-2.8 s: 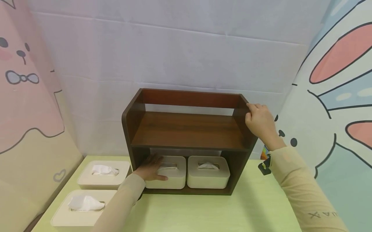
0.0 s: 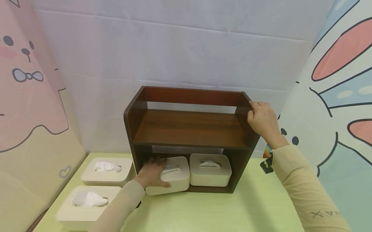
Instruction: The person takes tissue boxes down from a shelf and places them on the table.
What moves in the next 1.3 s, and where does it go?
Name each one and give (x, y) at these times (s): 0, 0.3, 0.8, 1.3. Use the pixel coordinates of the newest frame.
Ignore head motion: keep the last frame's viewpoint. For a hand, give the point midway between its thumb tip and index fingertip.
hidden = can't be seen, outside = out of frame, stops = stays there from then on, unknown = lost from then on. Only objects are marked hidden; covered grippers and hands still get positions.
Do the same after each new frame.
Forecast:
cream tissue box: (167, 175) (167, 177) (166, 183) (164, 193)
left hand: (168, 173) (168, 176) (168, 182) (165, 193)

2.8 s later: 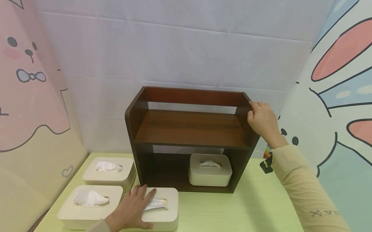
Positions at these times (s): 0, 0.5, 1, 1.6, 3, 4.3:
left hand: (153, 209) (152, 209) (164, 207) (184, 197) (199, 167) (200, 167)

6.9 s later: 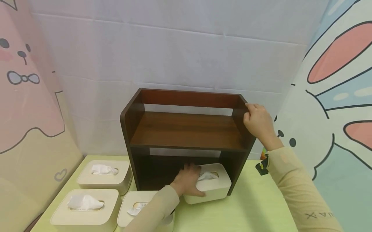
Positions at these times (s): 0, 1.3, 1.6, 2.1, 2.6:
cream tissue box: (207, 182) (214, 204) (215, 206) (215, 209) (215, 212)
left hand: (202, 182) (210, 203) (210, 206) (210, 209) (210, 212)

